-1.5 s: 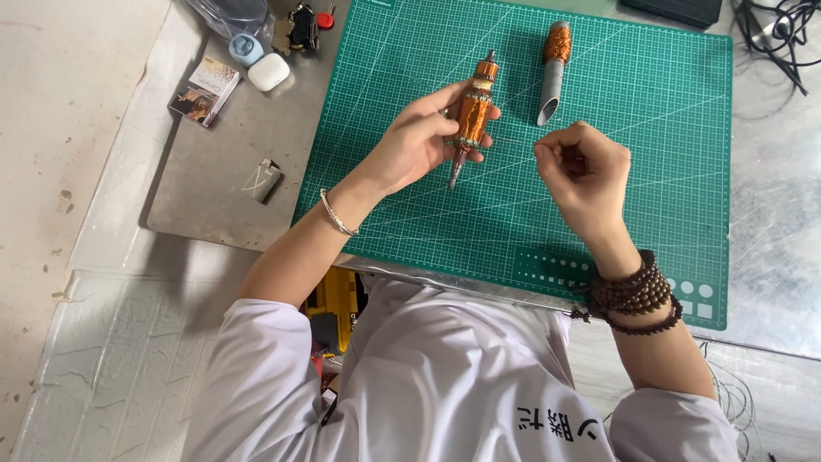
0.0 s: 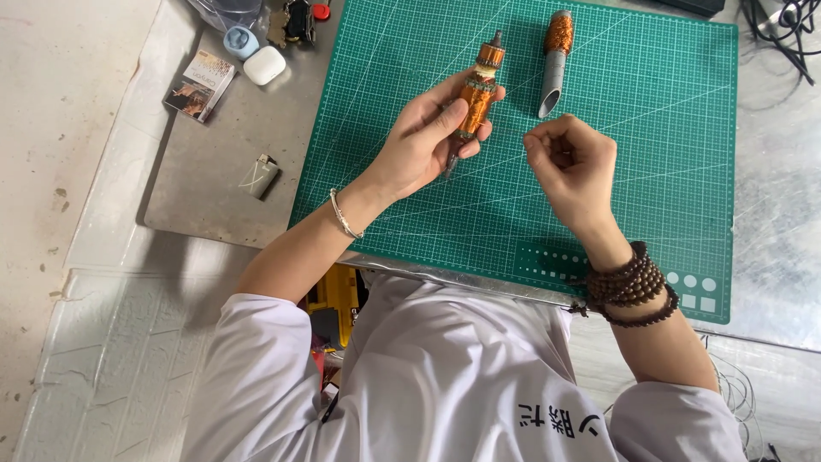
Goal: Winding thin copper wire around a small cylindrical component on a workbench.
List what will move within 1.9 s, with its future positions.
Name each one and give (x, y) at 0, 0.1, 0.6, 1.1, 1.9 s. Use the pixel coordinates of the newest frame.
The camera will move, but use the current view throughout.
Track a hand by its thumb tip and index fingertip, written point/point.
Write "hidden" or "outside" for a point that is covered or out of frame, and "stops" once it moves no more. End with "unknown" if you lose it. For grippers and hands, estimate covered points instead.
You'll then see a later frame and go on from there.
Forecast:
left hand: (469, 107)/(491, 70) (465, 103)/(495, 74) (479, 128)/(503, 93) (479, 133)/(503, 96) (491, 128)/(501, 85)
right hand: (527, 136)/(530, 148) (523, 139)/(527, 148) (519, 141)/(524, 150) (518, 141)/(520, 149) (524, 153)/(517, 157)

